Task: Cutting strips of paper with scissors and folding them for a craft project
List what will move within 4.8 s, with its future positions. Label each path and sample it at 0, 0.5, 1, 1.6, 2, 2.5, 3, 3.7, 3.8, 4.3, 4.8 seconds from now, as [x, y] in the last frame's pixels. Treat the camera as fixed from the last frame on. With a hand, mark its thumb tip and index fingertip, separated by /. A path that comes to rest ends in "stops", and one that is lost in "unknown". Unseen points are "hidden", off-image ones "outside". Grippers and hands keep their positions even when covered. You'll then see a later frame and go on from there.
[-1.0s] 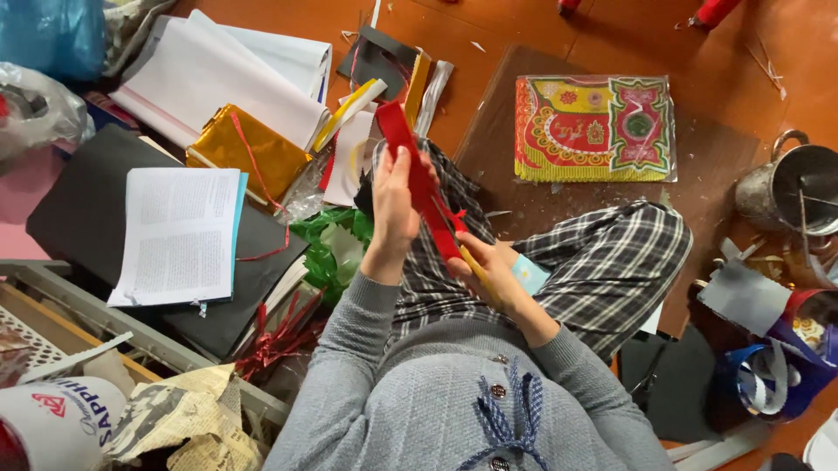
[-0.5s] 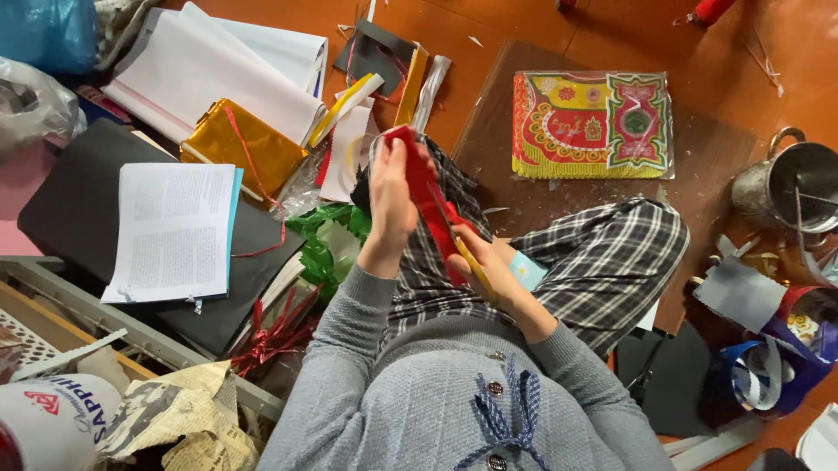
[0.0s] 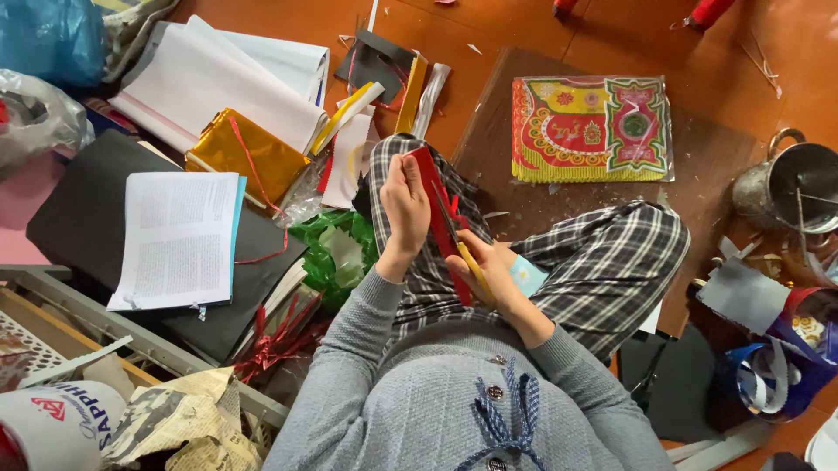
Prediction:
yellow-handled scissors: [460, 245] [468, 240] [485, 221] [456, 246] [454, 246] [458, 244] [460, 248] [459, 242] [463, 242] stops
red paper strips: [437, 209] [454, 217] [462, 195] [424, 177] [431, 179] [442, 171] [429, 169] [436, 179] [439, 184] [444, 187] [446, 193]
left hand: [409, 160]/[419, 176] [430, 170]/[445, 192] [460, 211]/[465, 202] [408, 133]/[424, 135] [413, 146]/[432, 148] [412, 142]/[433, 149] [397, 133]/[422, 139] [416, 153]/[434, 158] [429, 152]/[441, 156] [435, 165]/[433, 165] [432, 161]/[430, 163]
right hand: [447, 257]/[447, 242] [446, 249]/[450, 232] [465, 234]/[465, 224] [445, 260]/[440, 237] [438, 258]/[441, 238] [440, 255]/[443, 243] [438, 264]/[446, 249] [444, 252]/[450, 242] [448, 250]/[454, 238] stops

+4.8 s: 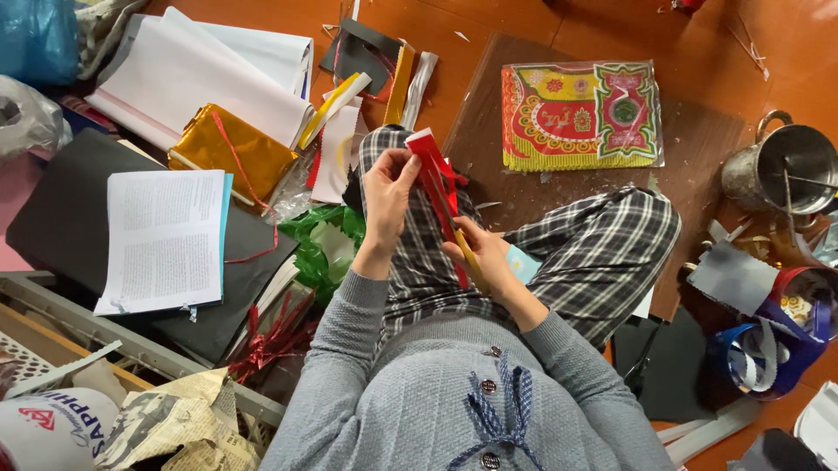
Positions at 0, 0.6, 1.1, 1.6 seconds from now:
yellow-handled scissors: [458, 232] [468, 226] [571, 167] [589, 119]
red paper strips: [436, 186] [455, 200] [516, 198] [504, 69]
left hand: [421, 153]/[419, 155] [443, 174]/[441, 174] [522, 189]/[522, 187] [494, 103]/[494, 91]
right hand: [443, 243]/[447, 228] [452, 240]/[460, 215] [548, 190]/[552, 172] [569, 123]/[572, 121]

